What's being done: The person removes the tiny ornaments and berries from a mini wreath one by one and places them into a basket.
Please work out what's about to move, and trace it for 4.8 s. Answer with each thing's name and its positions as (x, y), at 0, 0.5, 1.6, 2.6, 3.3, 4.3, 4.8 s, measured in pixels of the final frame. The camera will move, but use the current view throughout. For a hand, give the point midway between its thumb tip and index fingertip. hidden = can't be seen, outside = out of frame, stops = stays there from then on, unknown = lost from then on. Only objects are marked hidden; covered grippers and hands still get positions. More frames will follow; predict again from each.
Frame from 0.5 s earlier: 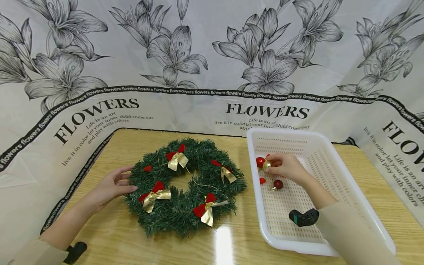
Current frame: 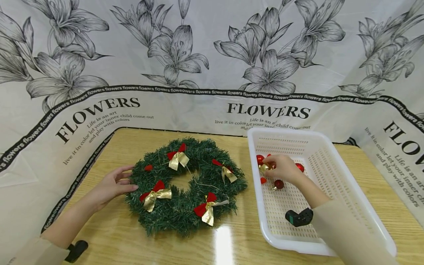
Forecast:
right hand: (269, 167) (268, 164) (215, 140) (166, 153) (152, 163) (154, 168) (153, 168)

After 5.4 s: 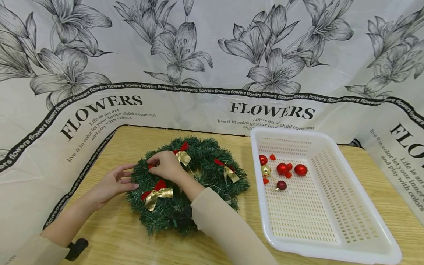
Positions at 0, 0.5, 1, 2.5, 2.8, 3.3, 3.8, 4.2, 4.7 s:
small red heart ornament: (151, 166) (151, 163) (155, 157) (185, 139) (201, 138) (224, 139) (253, 147) (269, 152) (283, 154)
right hand: (155, 167) (155, 165) (160, 158) (195, 136) (209, 135) (232, 137) (260, 145) (276, 151) (289, 151)

